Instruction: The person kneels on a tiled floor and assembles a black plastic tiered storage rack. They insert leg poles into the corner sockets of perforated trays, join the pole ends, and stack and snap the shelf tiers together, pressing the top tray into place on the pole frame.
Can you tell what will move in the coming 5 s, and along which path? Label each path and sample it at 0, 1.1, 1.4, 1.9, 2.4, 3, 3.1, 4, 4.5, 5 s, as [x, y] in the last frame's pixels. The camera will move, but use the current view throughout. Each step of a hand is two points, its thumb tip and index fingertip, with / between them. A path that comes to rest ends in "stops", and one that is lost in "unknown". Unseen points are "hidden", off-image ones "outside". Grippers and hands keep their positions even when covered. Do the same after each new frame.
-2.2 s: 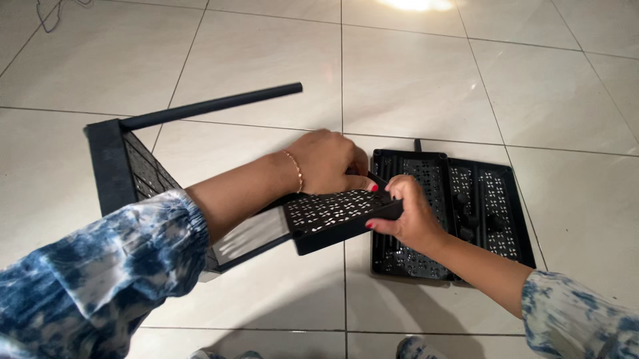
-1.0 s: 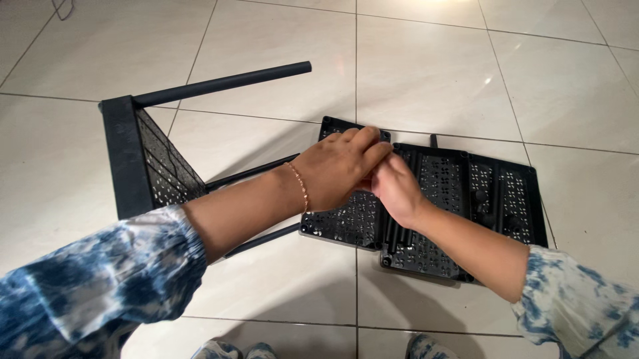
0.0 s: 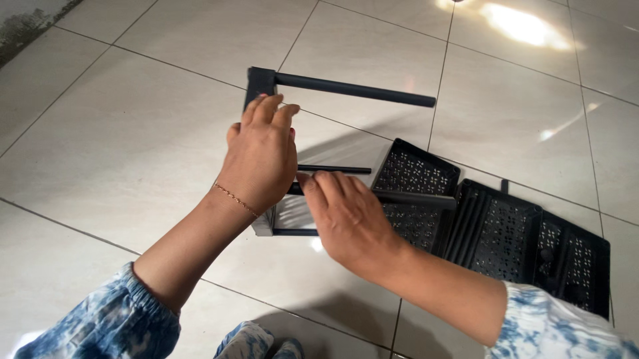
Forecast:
black perforated tray with hook mounts: [262, 150] [278, 145] [280, 145] [282, 147] [283, 146] [284, 151] [287, 147] [273, 202] [274, 215] [276, 218]
black pole: [374, 196] [384, 170] [389, 171] [379, 230] stops
black pole: [355, 90] [355, 90] [355, 90] [355, 90] [389, 104] [372, 166] [375, 171] [354, 204] hidden hidden
black pole: [329, 169] [329, 169] [329, 169] [329, 169] [329, 169] [329, 169] [329, 169] [329, 169] [386, 170] [384, 169]
left hand: [285, 133]/[291, 110] [299, 117]/[267, 74] [290, 112]/[274, 60] [292, 118]/[281, 65] [294, 126]/[285, 69] [302, 132]/[286, 87] [301, 146]/[288, 94] [304, 147]/[302, 172] [304, 183]/[275, 181] [317, 148]/[303, 151]
right hand: [322, 201]/[306, 177] [296, 153]/[325, 157] [323, 171]/[342, 171] [350, 151]/[346, 151] [318, 89]/[321, 86] [323, 80]/[320, 90] [327, 70]/[319, 82] [304, 161]/[307, 165] [338, 154]/[336, 141] [329, 154]/[330, 143]

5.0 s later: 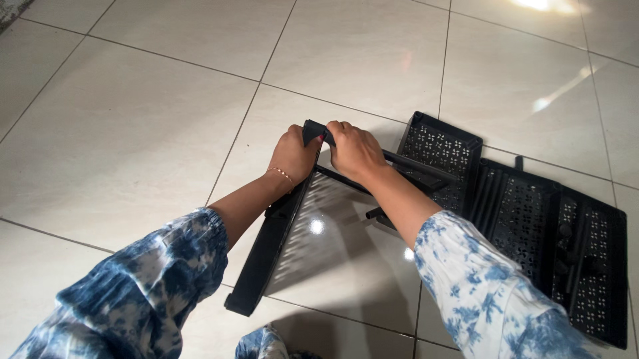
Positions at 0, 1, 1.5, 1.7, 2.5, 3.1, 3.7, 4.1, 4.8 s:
black perforated tray with hook mounts: [280, 214] [278, 225] [281, 220] [295, 192] [312, 172] [320, 174] [332, 188] [333, 187] [330, 164]
black pole: [342, 179] [342, 179] [367, 154] [375, 143] hidden [470, 172] hidden hidden hidden
left hand: [318, 137]/[303, 141] [311, 134]/[298, 137] [301, 157]/[306, 171] [274, 133]/[308, 161] [348, 121]/[328, 83] [368, 139]/[346, 89] [384, 173]/[378, 97] [385, 177]/[376, 141] [289, 160]/[281, 165]
right hand: [332, 143]/[331, 130] [342, 157]/[343, 139] [340, 135]/[338, 127] [346, 122]/[348, 117] [354, 111]/[354, 98] [370, 136]/[378, 148] [397, 122]/[375, 137] [378, 159]/[373, 164] [367, 192]/[372, 165]

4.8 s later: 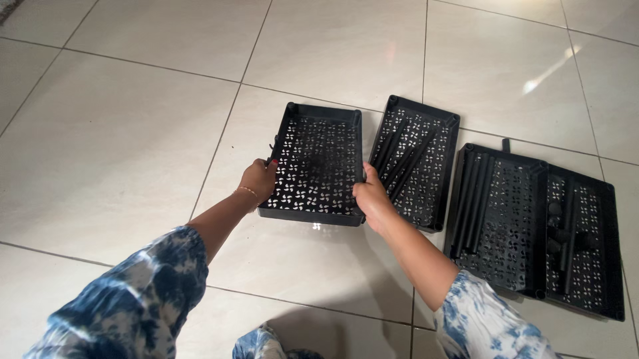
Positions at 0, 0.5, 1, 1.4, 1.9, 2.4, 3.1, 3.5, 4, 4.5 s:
black perforated tray with hook mounts: [316, 164] [320, 166] [329, 165] stops
black perforated tray holding four poles: [497, 219] [497, 219] [497, 219] [497, 219] [497, 219] [497, 219] [497, 219] [497, 219] [497, 219] [496, 206]
small black hook clip: hidden [280, 180] [290, 183] hidden hidden hidden hidden hidden [303, 169] [303, 169]
small black hook clip: [274, 145] [274, 145] [274, 145] [274, 145] [291, 142] [295, 142] [323, 161] [324, 165] stops
left hand: [273, 162]/[266, 168] [282, 178]/[276, 182] [293, 180]/[281, 176] [303, 168]/[295, 162] [298, 154]/[287, 145] [297, 150]/[290, 148] [318, 173]/[320, 158] [343, 172]/[343, 155] [430, 172]/[425, 152] [452, 201]/[451, 181]
right hand: [355, 190]/[359, 162] [314, 201]/[317, 170] [292, 217]/[299, 183] [301, 212]/[307, 180] [324, 198]/[325, 162] [324, 199]/[317, 171] [329, 194]/[333, 165] [364, 172]/[368, 157] [438, 172]/[433, 172] [489, 208]/[490, 198]

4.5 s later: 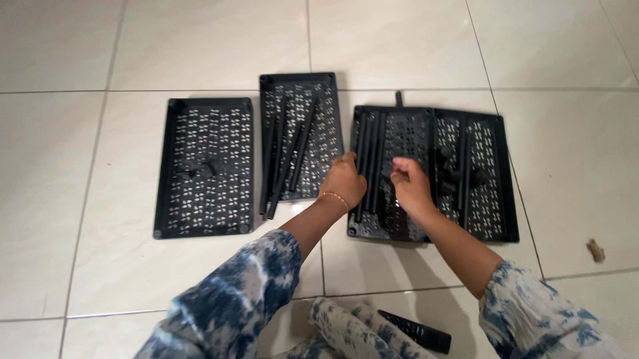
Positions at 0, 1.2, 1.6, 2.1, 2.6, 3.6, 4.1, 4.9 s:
black perforated tray holding four poles: [391, 173] [345, 140] [301, 140] [268, 134] stops
black perforated tray holding casters: [473, 177] [473, 177] [473, 177] [473, 177] [473, 177] [433, 170] [394, 171] [385, 169]
black pole: [398, 99] [398, 99] [398, 99] [398, 99] [398, 99] [382, 139] [340, 150] [379, 143]
black pole: hidden [409, 157] [409, 157] [409, 157] [409, 157] [391, 149] [350, 163] [389, 145]
left hand: [354, 176]/[351, 155] [290, 150]/[283, 124] [253, 155]/[245, 126] [329, 148]/[321, 128] [396, 172]/[386, 154] [389, 182]/[388, 168] [350, 185]/[333, 168] [387, 178]/[377, 176]
right hand: [392, 174]/[392, 163] [391, 138]/[393, 132] [340, 144]/[345, 136] [359, 145]/[367, 135] [429, 168]/[440, 153] [446, 183]/[462, 168] [414, 183]/[424, 167] [400, 166]/[394, 165]

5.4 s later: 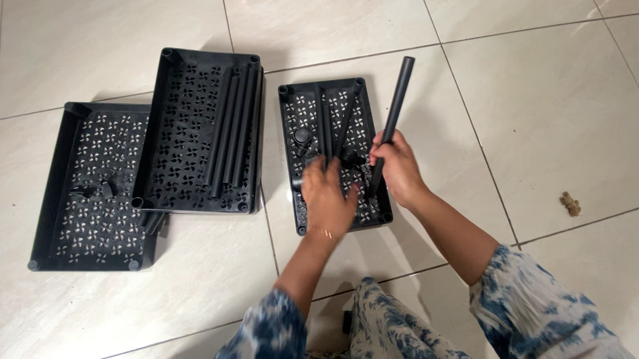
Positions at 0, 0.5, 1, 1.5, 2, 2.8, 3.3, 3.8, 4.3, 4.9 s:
black perforated tray holding casters: [333, 157] [334, 146] [336, 141] [337, 140] [338, 141] [337, 138] [338, 140] [349, 135] stops
black pole: [391, 125] [439, 167] [443, 185] [436, 179] [429, 184] [421, 46] stops
black pole: [345, 125] [346, 128] [346, 128] [346, 128] [346, 128] [351, 128] [395, 132] [427, 172] [411, 202] [403, 202]
left hand: [352, 189]/[334, 165] [386, 214]/[383, 203] [388, 206]/[387, 196] [390, 205]/[388, 195] [391, 206]/[390, 196] [350, 178]/[343, 173] [342, 224]/[338, 195] [373, 228]/[365, 210] [375, 223]/[369, 212] [375, 221]/[369, 217]
right hand: [377, 148]/[377, 141] [406, 159]/[413, 184] [410, 173]/[418, 197] [405, 173]/[413, 195] [402, 178]/[410, 197] [393, 186]/[416, 191] [368, 152]/[373, 145] [388, 171]/[397, 198] [374, 194]/[384, 217] [371, 202]/[380, 222]

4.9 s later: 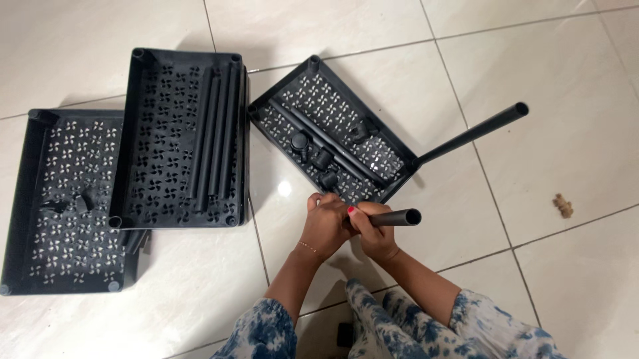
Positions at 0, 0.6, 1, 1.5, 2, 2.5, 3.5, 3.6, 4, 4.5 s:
black perforated tray holding casters: [332, 135] [336, 144] [339, 156] [338, 162] [345, 158] [355, 155] [356, 153] [356, 153] [359, 153] [364, 157]
black pole: [381, 218] [448, 211] [502, 113] stops
black pole: [337, 146] [337, 146] [337, 146] [330, 186] [332, 159] [393, 211] [363, 236] [363, 236] [357, 249] [395, 247]
left hand: [359, 228]/[353, 224] [335, 201]/[340, 191] [335, 208]/[342, 200] [315, 234]/[314, 217] [329, 241]/[324, 229] [343, 243]/[333, 226] [339, 243]/[329, 236] [340, 243]/[330, 237] [336, 243]/[331, 241] [338, 233]/[329, 222]
right hand: [354, 210]/[364, 230] [390, 206]/[397, 207] [397, 191]/[404, 188] [360, 162]/[352, 156] [382, 149]/[379, 137] [350, 189]/[362, 217] [329, 218]/[341, 239] [330, 220]/[342, 239] [331, 229]/[341, 244] [356, 225]/[366, 232]

